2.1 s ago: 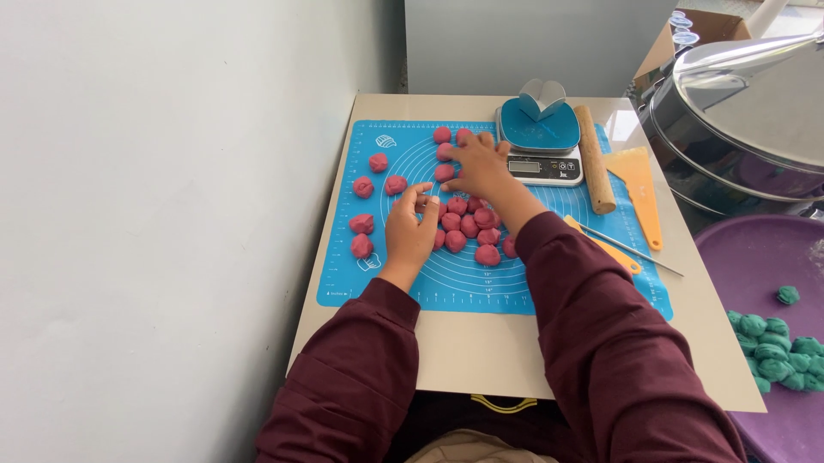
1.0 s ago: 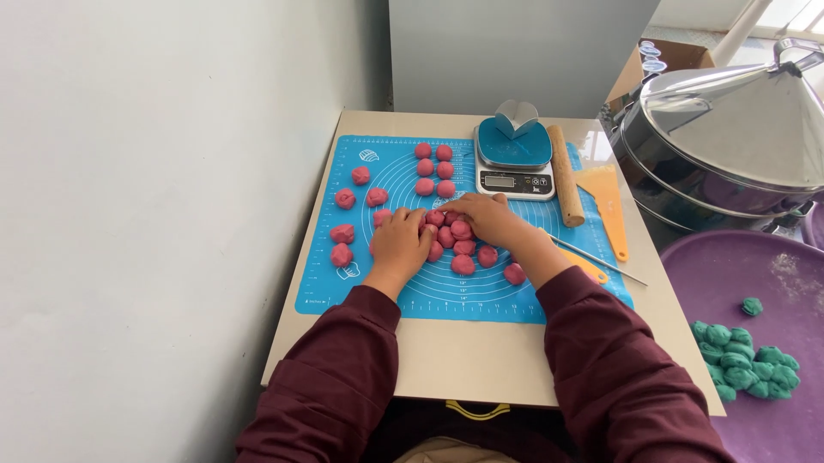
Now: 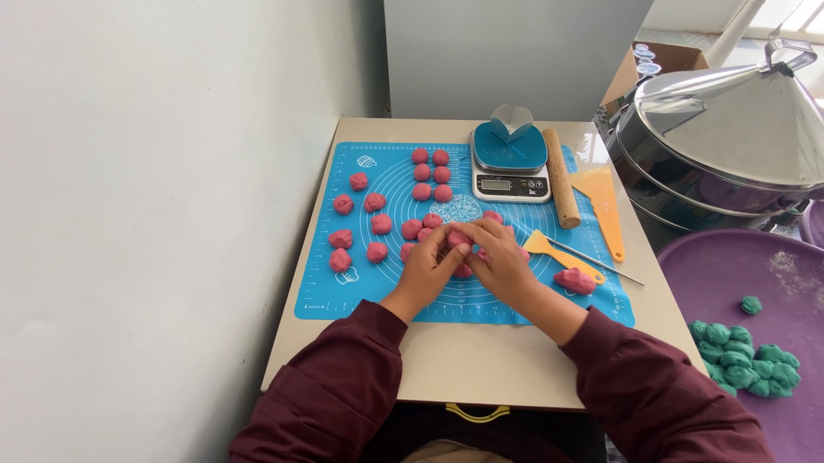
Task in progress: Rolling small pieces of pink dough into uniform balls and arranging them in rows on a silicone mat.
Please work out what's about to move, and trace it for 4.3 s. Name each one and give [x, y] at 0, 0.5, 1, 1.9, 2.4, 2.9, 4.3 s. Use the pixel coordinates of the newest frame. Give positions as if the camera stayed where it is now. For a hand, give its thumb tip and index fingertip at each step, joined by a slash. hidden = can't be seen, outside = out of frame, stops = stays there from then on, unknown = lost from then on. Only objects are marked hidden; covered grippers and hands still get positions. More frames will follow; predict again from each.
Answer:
pink dough ball: [458, 239] [475, 257] [487, 249] [479, 253] [476, 257] [472, 258] [484, 273]
left hand: [468, 244]/[470, 230] [478, 251]/[484, 252] [479, 256]/[486, 246] [487, 262]/[494, 242] [465, 246]/[482, 241] [465, 272]/[447, 213] [485, 265]/[499, 275]
right hand: [459, 253]/[453, 225] [467, 270]/[473, 239] [490, 248]/[483, 227] [479, 258]/[474, 246] [475, 260]/[470, 248] [468, 267]/[463, 255] [469, 300]/[493, 257]

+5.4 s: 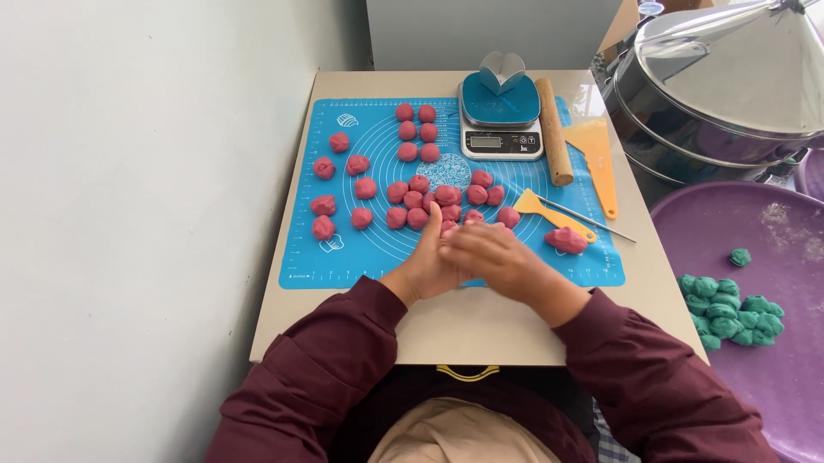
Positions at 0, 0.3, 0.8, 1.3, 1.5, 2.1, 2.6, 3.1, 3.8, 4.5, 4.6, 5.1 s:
left hand: [434, 201]/[495, 221] [441, 209]/[483, 200] [475, 224]/[480, 216] [468, 220]/[476, 206] [465, 219]/[474, 206] [463, 222]/[472, 211] [465, 221]/[474, 215] [468, 223]/[476, 215] [468, 219]/[477, 218] [459, 211]/[464, 199] [459, 212]/[466, 202] [456, 211]/[460, 191]
right hand: [462, 265]/[441, 255] [575, 281]/[575, 278] [506, 303]/[502, 276] [534, 322]/[530, 279] [539, 288]/[540, 246] [524, 289]/[536, 239] [526, 332]/[527, 283] [574, 342]/[556, 304] [525, 344]/[516, 307] [524, 334]/[519, 294] [551, 309]/[515, 267] [551, 335]/[525, 287]

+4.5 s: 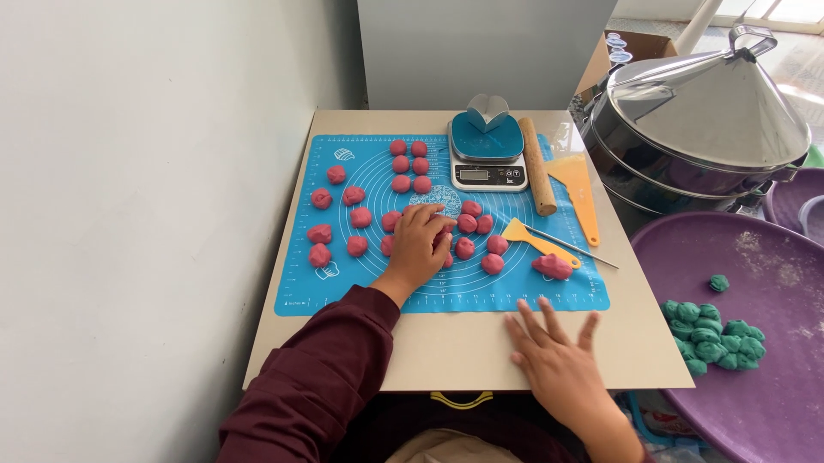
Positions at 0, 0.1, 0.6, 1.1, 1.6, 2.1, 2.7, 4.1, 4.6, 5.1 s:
pink dough ball: hidden hidden hidden hidden [418, 176] [371, 144] hidden [383, 146] stops
pink dough ball: [336, 174] [336, 174] [336, 174] [336, 174] [336, 174] [336, 174] [336, 174] [457, 235] [462, 237] [452, 234]
left hand: [449, 235]/[454, 224] [449, 236]/[455, 226] [446, 235]/[449, 217] [444, 236]/[444, 213] [410, 222]/[408, 209] [411, 221]/[407, 209] [410, 218]/[405, 207] [460, 235]/[466, 219] [460, 249]/[474, 223] [459, 235]/[460, 217]
right hand: [514, 354]/[507, 314] [539, 329]/[503, 288] [540, 354]/[513, 307] [549, 359]/[545, 340] [413, 195]/[417, 171] [378, 157]/[367, 140] [356, 152]/[341, 137] [465, 241]/[464, 216] [467, 237]/[463, 226] [463, 251]/[453, 230]

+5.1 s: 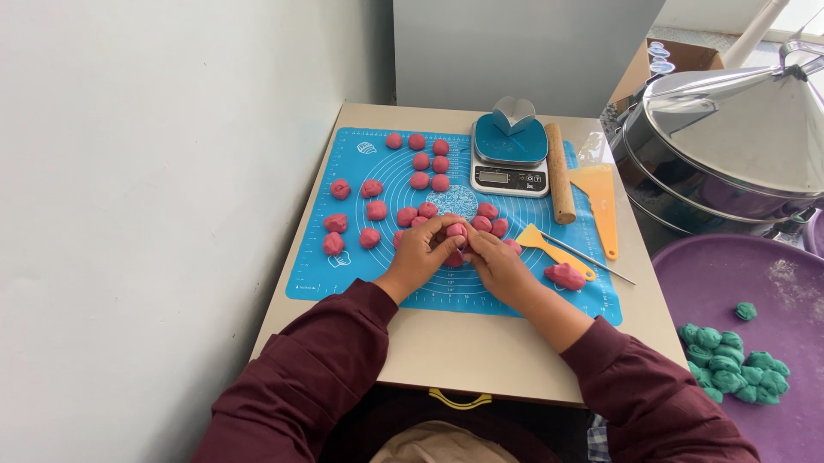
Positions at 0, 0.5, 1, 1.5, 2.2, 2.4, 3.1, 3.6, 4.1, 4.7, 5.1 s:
pink dough ball: [456, 233] [470, 235] [460, 235] [474, 235] [463, 241] [469, 241] [463, 235] [472, 238] [458, 244] [463, 247] [465, 261]
left hand: [462, 234]/[465, 216] [463, 246]/[479, 216] [465, 235]/[470, 219] [472, 246]/[483, 233] [458, 250]/[472, 213] [466, 264]/[472, 216] [457, 242]/[465, 213] [474, 250]/[478, 217] [456, 236]/[472, 236] [459, 232]/[476, 231] [463, 238]/[489, 255]
right hand: [466, 251]/[457, 229] [465, 243]/[467, 221] [463, 250]/[458, 224] [478, 235]/[471, 218] [458, 255]/[459, 234] [464, 249]/[461, 237] [461, 258]/[465, 216] [476, 238]/[468, 222] [462, 255]/[458, 224] [450, 265]/[462, 231] [454, 261]/[461, 247]

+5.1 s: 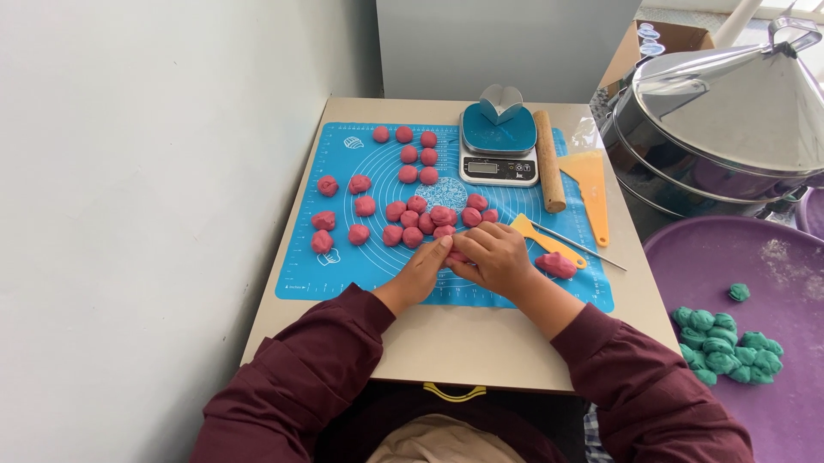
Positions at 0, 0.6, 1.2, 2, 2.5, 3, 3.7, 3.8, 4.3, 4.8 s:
pink dough ball: [456, 255] [459, 241] [460, 233] [450, 236] [450, 236] [447, 239] [448, 246] [448, 250] [446, 251] [459, 246]
left hand: [452, 231]/[479, 247] [456, 232]/[471, 221] [449, 236]/[460, 211] [448, 227]/[458, 220] [457, 238]/[463, 221] [437, 226]/[456, 228] [447, 237]/[466, 246] [447, 242]/[466, 250] [440, 230]/[460, 239] [458, 240]/[474, 230]
right hand: [444, 255]/[451, 240] [448, 247]/[455, 227] [457, 239]/[456, 222] [452, 247]/[448, 216] [453, 246]/[452, 222] [447, 249]/[445, 222] [440, 258]/[449, 217] [440, 260]/[451, 215] [433, 272]/[434, 226] [457, 263]/[448, 211]

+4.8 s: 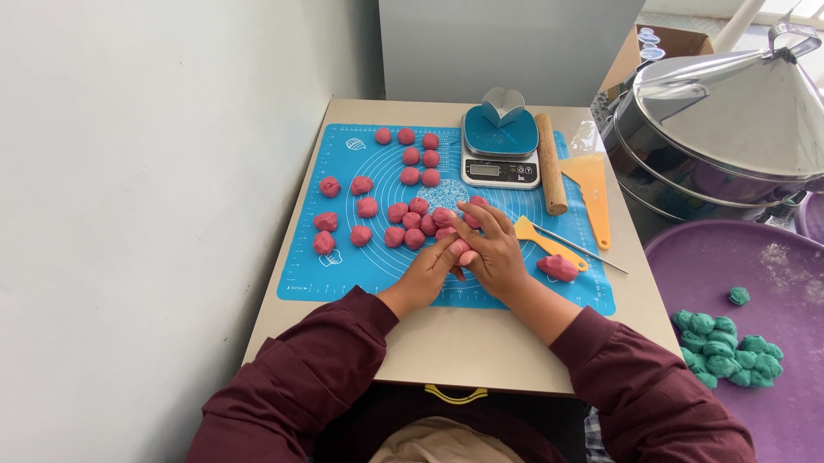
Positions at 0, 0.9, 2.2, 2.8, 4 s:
left hand: [459, 242]/[475, 232] [464, 239]/[473, 243] [467, 248]/[482, 247] [464, 240]/[475, 251] [459, 238]/[473, 242]

